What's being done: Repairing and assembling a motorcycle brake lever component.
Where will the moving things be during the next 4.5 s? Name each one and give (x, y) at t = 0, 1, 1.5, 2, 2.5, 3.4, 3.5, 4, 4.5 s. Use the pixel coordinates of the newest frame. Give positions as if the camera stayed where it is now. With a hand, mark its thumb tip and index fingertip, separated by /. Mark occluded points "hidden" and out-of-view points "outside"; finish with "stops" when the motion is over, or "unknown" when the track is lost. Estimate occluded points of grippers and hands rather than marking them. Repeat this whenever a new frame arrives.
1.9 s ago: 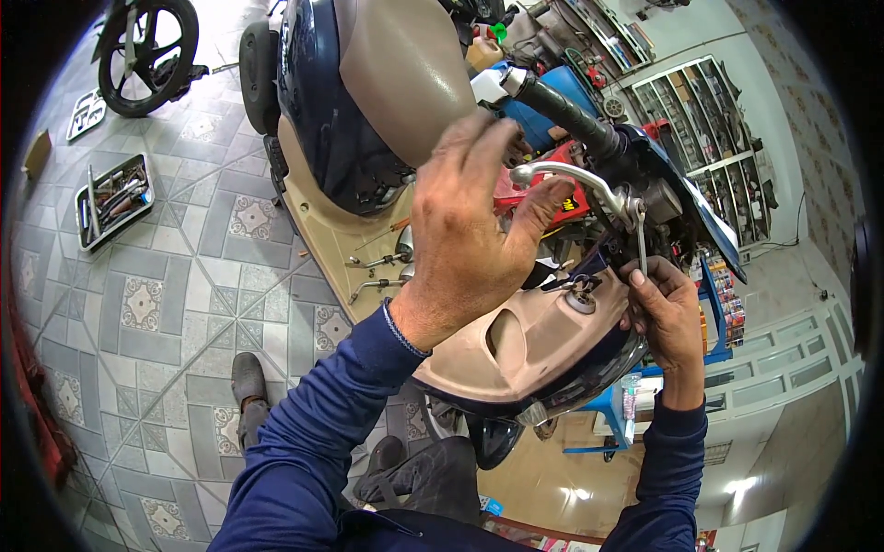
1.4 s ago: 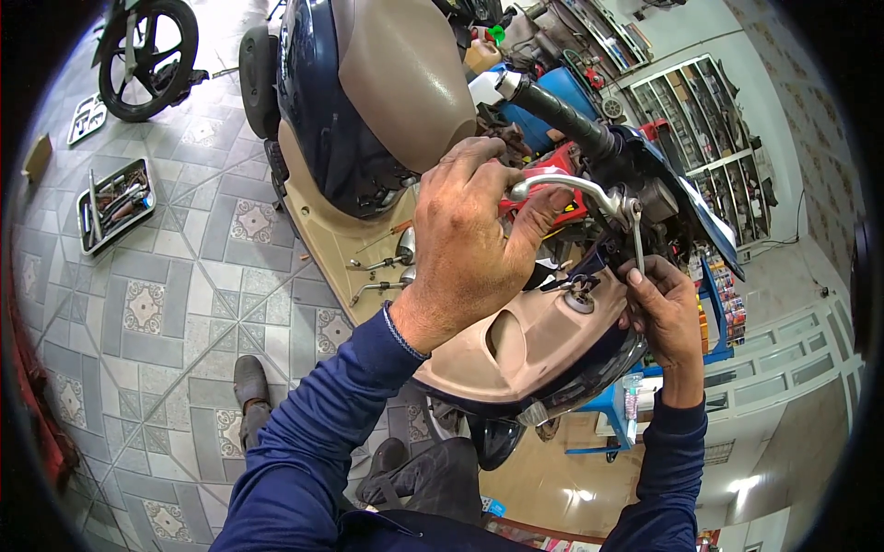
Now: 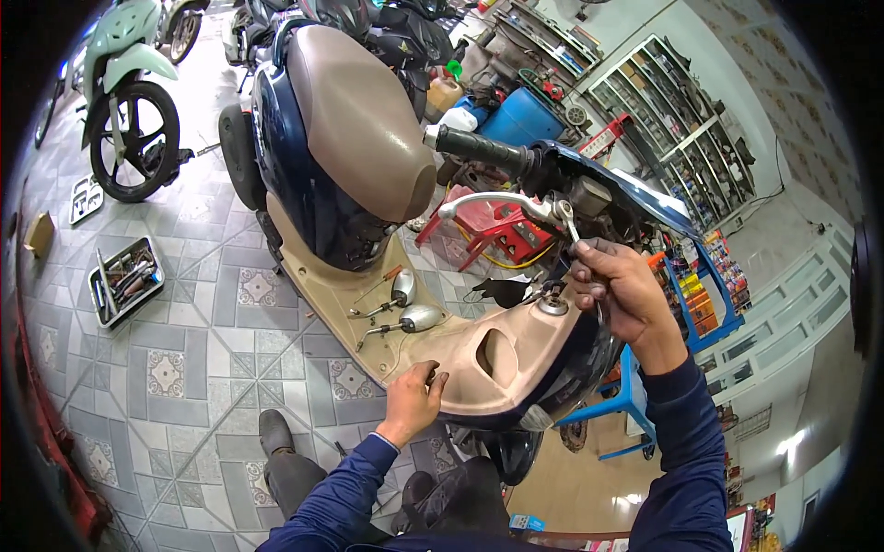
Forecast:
small metal wrench: (575, 237) (585, 397) (469, 476) (466, 471) (464, 470) (468, 470) stops
left hand: (444, 377)/(435, 366) (444, 344)/(439, 326) (530, 187)/(531, 182) (501, 162)/(499, 151) (513, 167)/(502, 153) (511, 166)/(504, 149) (523, 173)/(515, 157) (509, 181)/(507, 161) (501, 200)/(506, 173)
right hand: (582, 243)/(579, 253) (586, 432)/(590, 417) (470, 483)/(473, 483) (471, 478)/(473, 479) (469, 477)/(470, 477) (471, 476)/(473, 478) stops

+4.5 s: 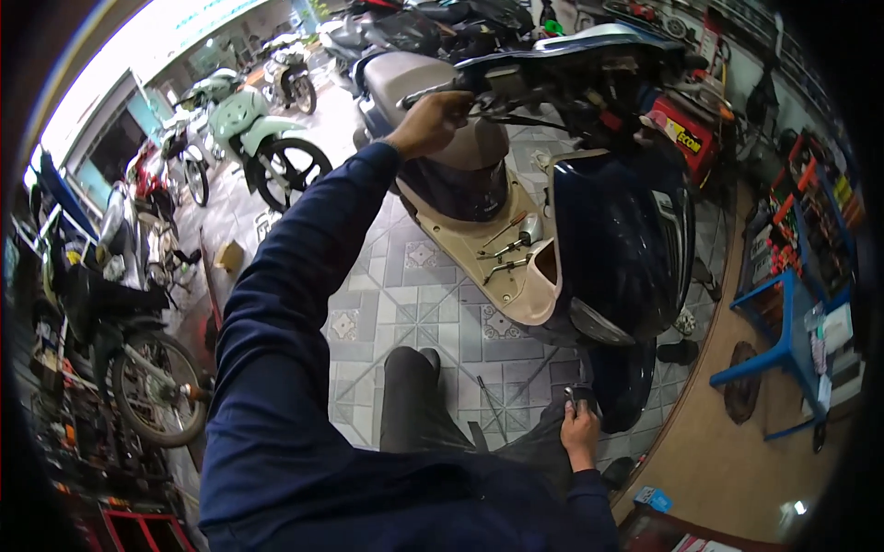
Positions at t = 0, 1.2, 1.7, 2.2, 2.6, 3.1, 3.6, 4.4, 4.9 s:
silver brake lever: hidden (505, 115) (494, 109) (500, 111) (505, 107) (492, 111) (478, 107) (479, 109) (456, 147)
small metal wrench: (570, 399) (578, 402) (588, 406) (537, 90) (507, 86) (480, 94) (475, 99) (477, 96) (492, 57)
left hand: (471, 118)/(474, 98) (498, 117)/(489, 102) (491, 118)/(478, 115) (486, 114)/(476, 111) (490, 115)/(484, 110) (483, 116)/(471, 112) (479, 115)/(472, 111) (481, 116)/(475, 115) (445, 154)/(450, 156)
right hand: (569, 404)/(575, 410) (574, 407)/(583, 414) (579, 405)/(584, 413) (528, 96)/(534, 91) (499, 93)/(519, 81) (497, 93)/(501, 83) (491, 91)/(487, 82) (495, 91)/(491, 82) (495, 57)/(510, 67)

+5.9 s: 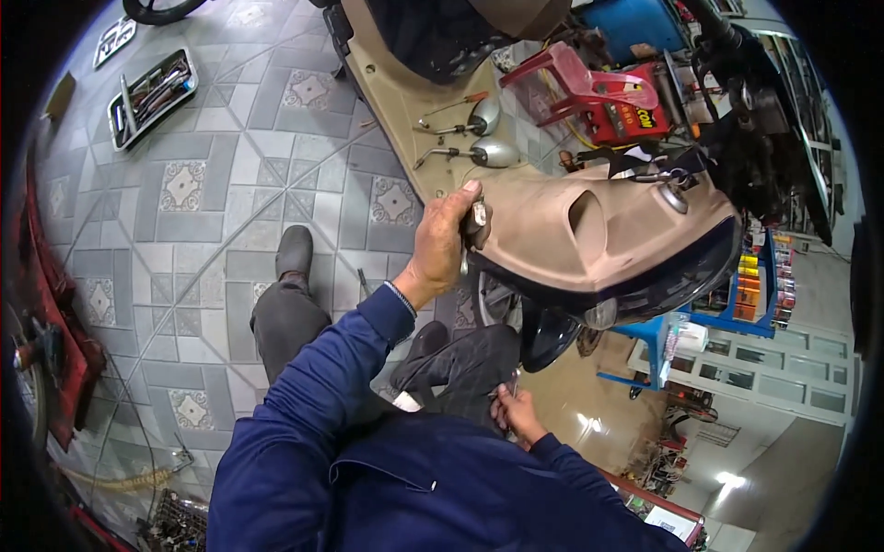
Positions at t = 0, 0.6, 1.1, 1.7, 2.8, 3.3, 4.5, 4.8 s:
silver brake lever: (478, 217) (471, 235) (476, 245) (479, 265) (479, 237) (476, 254) (482, 251) (453, 321)
small metal wrench: (515, 386) (513, 388) (513, 388) (511, 388) (514, 387) (514, 387) (505, 383) (500, 378)
left hand: (464, 183)/(470, 229) (462, 191)/(470, 240) (479, 200)/(471, 257) (506, 242)/(491, 280) (477, 202)/(482, 231) (475, 192)/(499, 235) (480, 262)/(488, 250) (454, 318)/(461, 322)

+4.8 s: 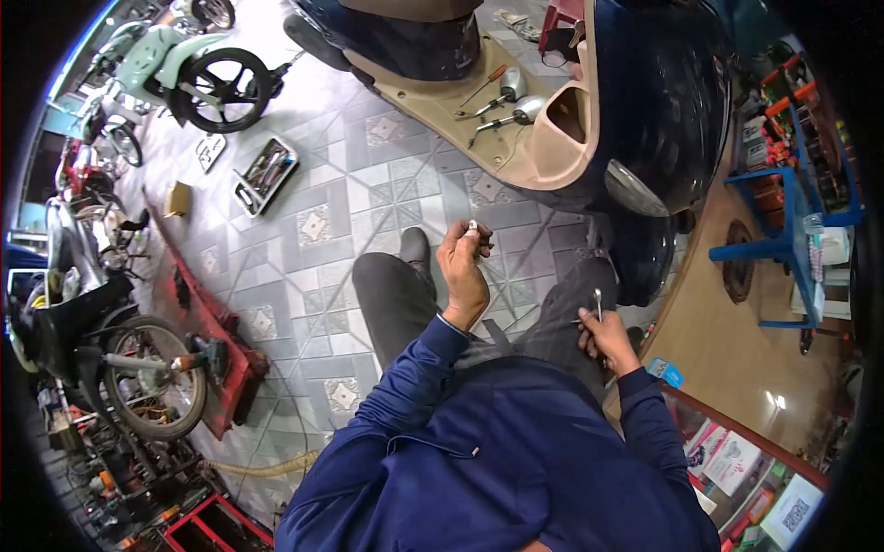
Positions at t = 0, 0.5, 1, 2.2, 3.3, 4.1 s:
silver brake lever: (472, 229) (476, 254) (483, 262) (510, 256) (523, 263) (523, 266)
left hand: (469, 226)/(484, 231) (456, 224)/(484, 237) (469, 234)/(497, 237) (530, 277)/(516, 223) (538, 284)/(524, 236) (528, 283)/(526, 244)

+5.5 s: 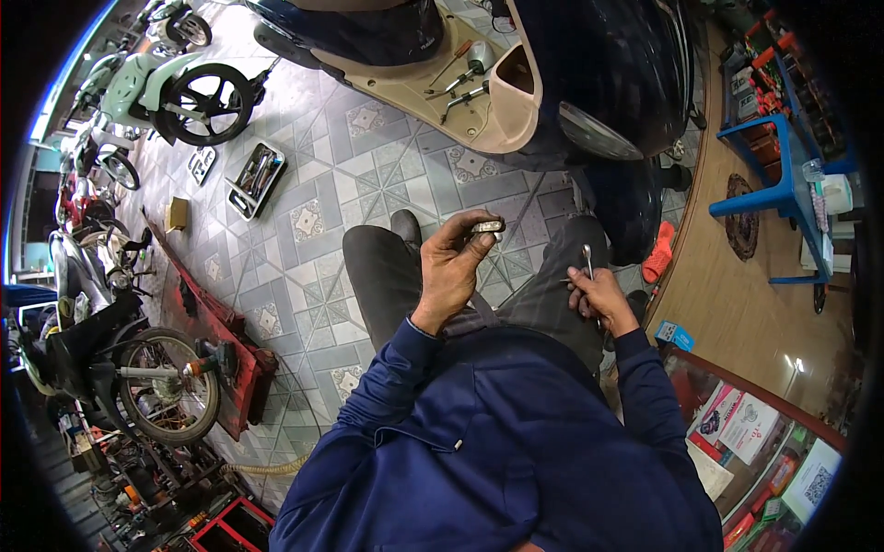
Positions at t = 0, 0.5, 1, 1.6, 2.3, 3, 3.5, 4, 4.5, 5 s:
silver brake lever: (488, 229) (485, 231) (481, 244) (441, 218) outside outside outside outside outside outside
left hand: (492, 237)/(491, 217) (491, 236)/(492, 218) (489, 232)/(490, 215) (447, 175)/(444, 179) outside outside outside outside outside outside

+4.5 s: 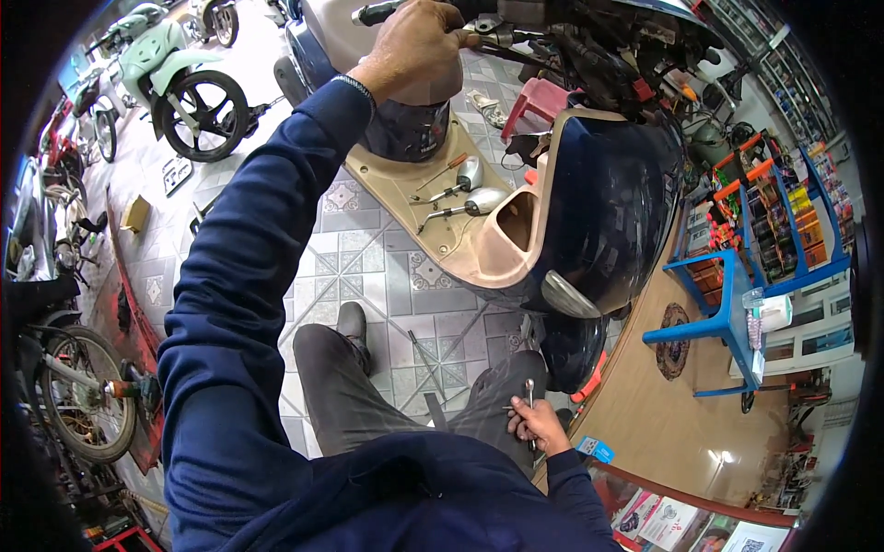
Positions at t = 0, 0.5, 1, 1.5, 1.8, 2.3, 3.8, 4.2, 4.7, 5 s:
silver brake lever: (463, 33) (472, 34) (470, 38) (468, 36) (435, 40) (435, 49) (442, 49) (432, 48) (425, 50) (431, 46)
left hand: (471, 35)/(462, 23) (476, 27)/(458, 25) (477, 32)/(461, 33) (480, 33)/(466, 30) (474, 35)/(459, 29) (504, 44)/(475, 35) (508, 51)/(481, 41) (502, 51)/(478, 40) (506, 50)/(480, 37) (498, 45)/(484, 36)

